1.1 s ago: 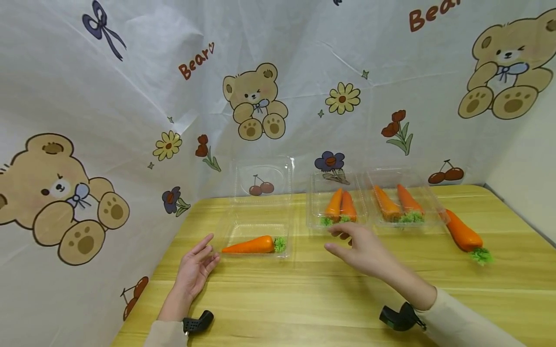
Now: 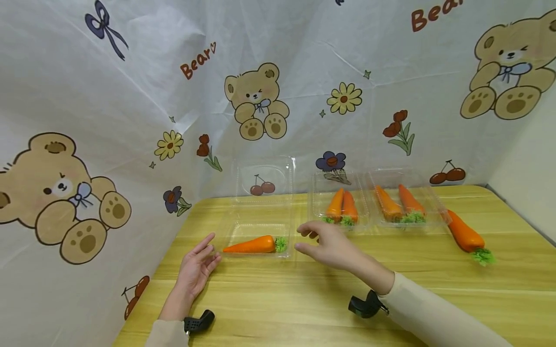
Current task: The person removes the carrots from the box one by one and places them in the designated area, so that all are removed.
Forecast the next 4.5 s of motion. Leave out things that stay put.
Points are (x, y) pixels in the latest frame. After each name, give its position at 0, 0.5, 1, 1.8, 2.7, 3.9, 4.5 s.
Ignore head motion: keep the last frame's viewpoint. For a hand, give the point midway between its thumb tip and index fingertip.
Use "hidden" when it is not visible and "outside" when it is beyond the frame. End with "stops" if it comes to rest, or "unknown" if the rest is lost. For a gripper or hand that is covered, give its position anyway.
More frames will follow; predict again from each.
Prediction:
right hand: (300, 240) (284, 238) (271, 236) (263, 229) (258, 232) (257, 243) (258, 249)

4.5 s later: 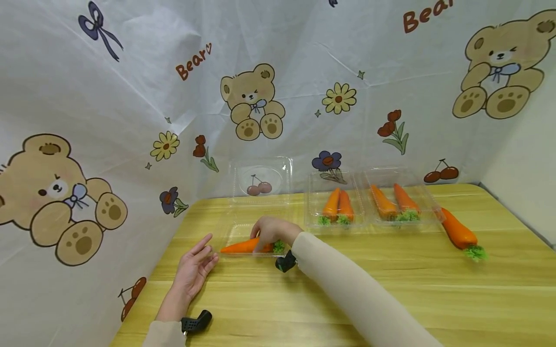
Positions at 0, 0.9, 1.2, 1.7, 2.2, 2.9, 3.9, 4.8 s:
orange toy carrot: (255, 246) (251, 242) (252, 238) (255, 236) (256, 238) (261, 242) (290, 243) (310, 238)
right hand: (255, 248) (252, 245) (254, 242) (255, 238) (255, 241) (262, 245) (290, 246) (311, 241)

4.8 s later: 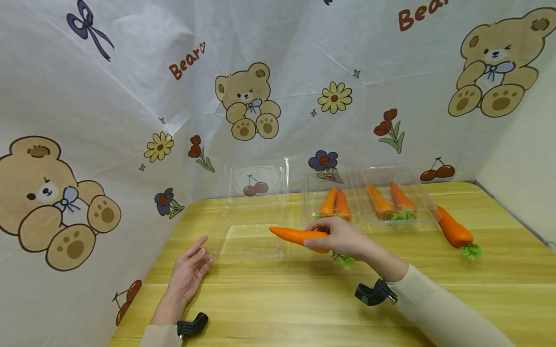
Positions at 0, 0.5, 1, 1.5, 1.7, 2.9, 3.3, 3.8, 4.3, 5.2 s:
orange toy carrot: (307, 239) (321, 236) (334, 234) (351, 232) (358, 233) (391, 226) (405, 224) (424, 216) (443, 209) (470, 216)
right hand: (308, 241) (323, 237) (336, 236) (353, 234) (358, 234) (394, 226) (408, 223) (427, 215) (449, 209) (485, 217)

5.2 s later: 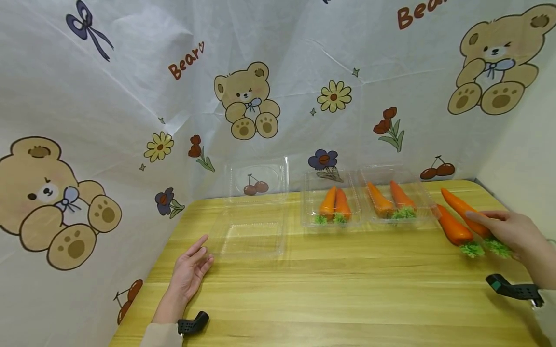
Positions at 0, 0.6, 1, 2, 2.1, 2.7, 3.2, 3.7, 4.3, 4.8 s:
right hand: (485, 215) (487, 223) (486, 225) (485, 222) (484, 221) (473, 208) (440, 203) (407, 209) (375, 219) (347, 230)

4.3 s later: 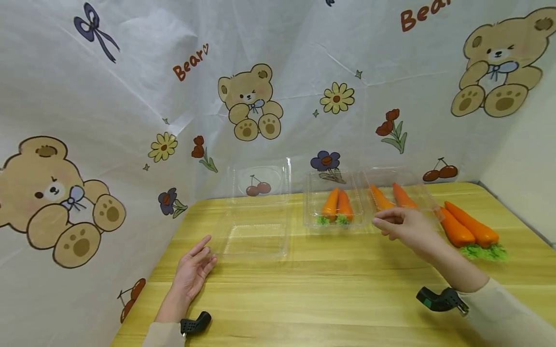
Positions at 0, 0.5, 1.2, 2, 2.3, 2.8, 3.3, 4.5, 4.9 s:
open clear plastic clamshell box: (255, 226) (255, 226) (255, 226) (255, 226) (253, 228) (248, 230) (237, 235) (208, 239) (205, 239)
left hand: (211, 243) (212, 243) (211, 243) (212, 244) (210, 245) (203, 249) (191, 255) (156, 264) (151, 266)
right hand: (377, 220) (350, 232) (316, 242) (295, 243) (291, 242) (284, 244) (273, 245) (242, 248) (238, 247)

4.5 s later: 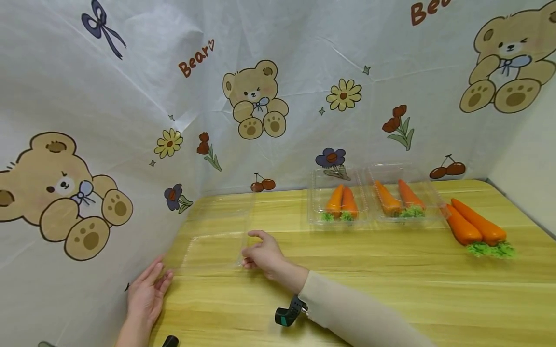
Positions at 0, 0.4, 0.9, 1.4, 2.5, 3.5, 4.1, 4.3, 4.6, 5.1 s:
left hand: (163, 259) (158, 260) (145, 262) (147, 248) (201, 225) (239, 215) (254, 213) (263, 212) (270, 211) (280, 214)
right hand: (247, 244) (243, 243) (242, 244) (245, 242) (278, 242) (309, 238) (329, 231) (333, 227) (336, 224) (336, 224)

